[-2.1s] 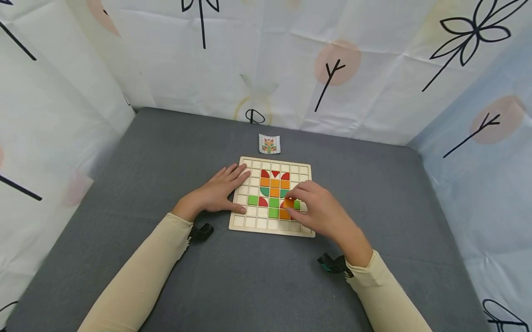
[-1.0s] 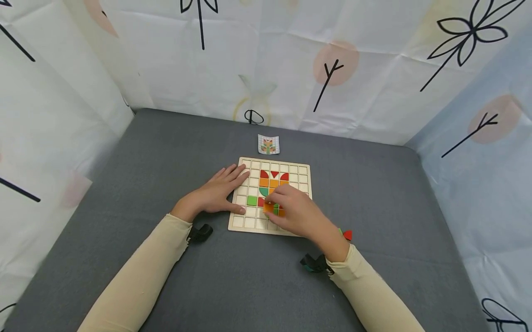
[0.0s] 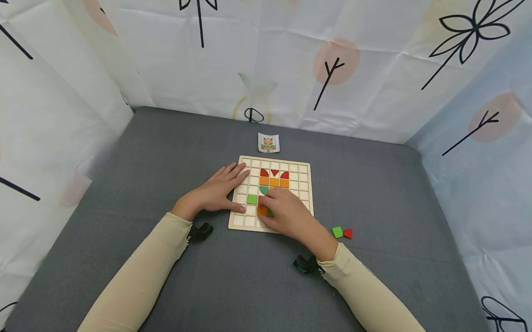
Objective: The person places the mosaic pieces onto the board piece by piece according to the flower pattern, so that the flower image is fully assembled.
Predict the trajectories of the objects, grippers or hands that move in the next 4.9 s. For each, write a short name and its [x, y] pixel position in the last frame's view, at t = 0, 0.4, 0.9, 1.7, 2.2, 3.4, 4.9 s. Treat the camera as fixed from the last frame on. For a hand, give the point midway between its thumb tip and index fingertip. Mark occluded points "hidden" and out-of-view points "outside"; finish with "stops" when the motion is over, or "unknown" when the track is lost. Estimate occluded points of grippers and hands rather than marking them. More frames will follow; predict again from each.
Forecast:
right hand: [258, 213] [259, 213] [260, 214] [282, 210] [300, 206] [328, 206] [349, 223]

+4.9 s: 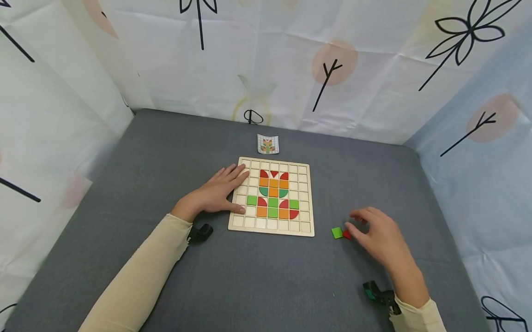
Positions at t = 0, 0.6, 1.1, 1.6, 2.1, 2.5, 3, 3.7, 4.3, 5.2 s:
red quarter-circle tile: [347, 234] [351, 231] [349, 231] [348, 232] [349, 230] [347, 224] [331, 217] [308, 212] [294, 209] [273, 207]
right hand: [349, 223] [344, 233] [344, 235] [345, 237] [347, 235] [345, 228] [329, 222] [306, 217] [291, 213] [270, 211]

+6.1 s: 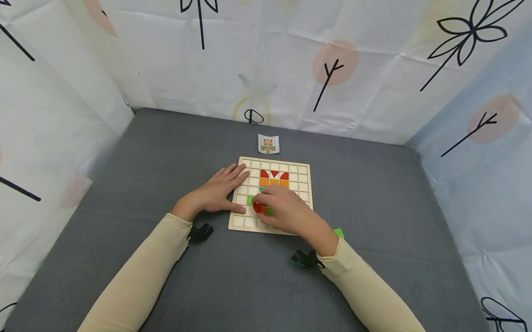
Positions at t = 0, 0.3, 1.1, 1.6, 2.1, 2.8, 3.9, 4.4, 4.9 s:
right hand: [255, 212] [251, 212] [248, 212] [249, 213] [248, 212] [250, 211] [280, 206] [296, 203] [308, 203]

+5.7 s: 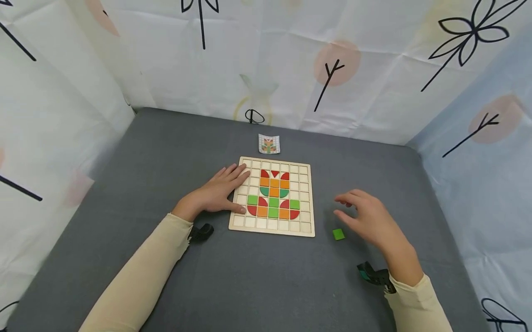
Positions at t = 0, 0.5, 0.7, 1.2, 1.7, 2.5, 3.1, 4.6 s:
green square tile: [338, 234] [338, 234] [338, 234] [339, 235] [338, 233] [330, 224] [315, 218] [286, 221]
right hand: [336, 209] [338, 219] [338, 224] [335, 233] [336, 236] [328, 228] [313, 222] [282, 224]

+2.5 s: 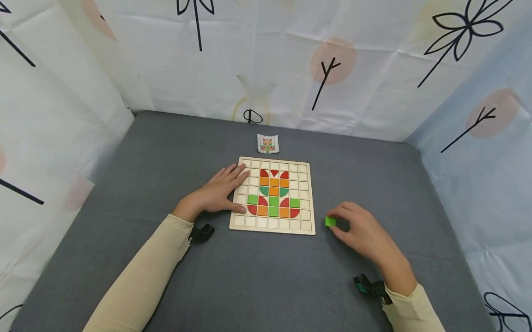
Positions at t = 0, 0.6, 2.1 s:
green square tile: [330, 221] [315, 216] [285, 219]
right hand: [328, 226] [313, 220] [282, 223]

